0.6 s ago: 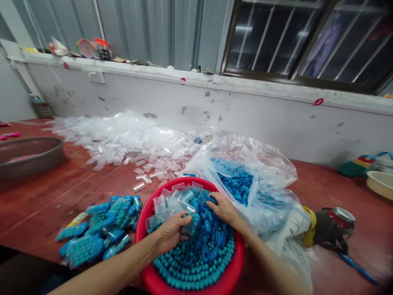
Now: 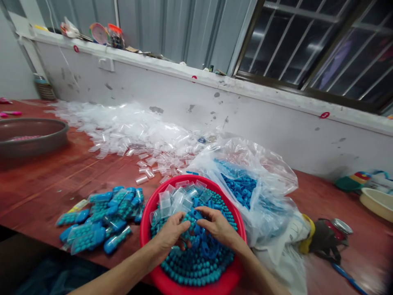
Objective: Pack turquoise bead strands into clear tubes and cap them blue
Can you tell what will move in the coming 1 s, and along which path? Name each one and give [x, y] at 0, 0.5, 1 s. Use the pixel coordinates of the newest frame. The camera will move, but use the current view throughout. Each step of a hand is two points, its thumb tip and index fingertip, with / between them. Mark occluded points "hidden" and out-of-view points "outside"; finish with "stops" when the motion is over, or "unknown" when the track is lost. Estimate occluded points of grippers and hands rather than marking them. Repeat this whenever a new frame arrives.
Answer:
left hand: [194, 220]/[193, 222] [196, 226]/[196, 218] [196, 224]/[194, 211]
right hand: [199, 220]/[193, 208] [202, 214]/[196, 209] [198, 217]/[193, 218]

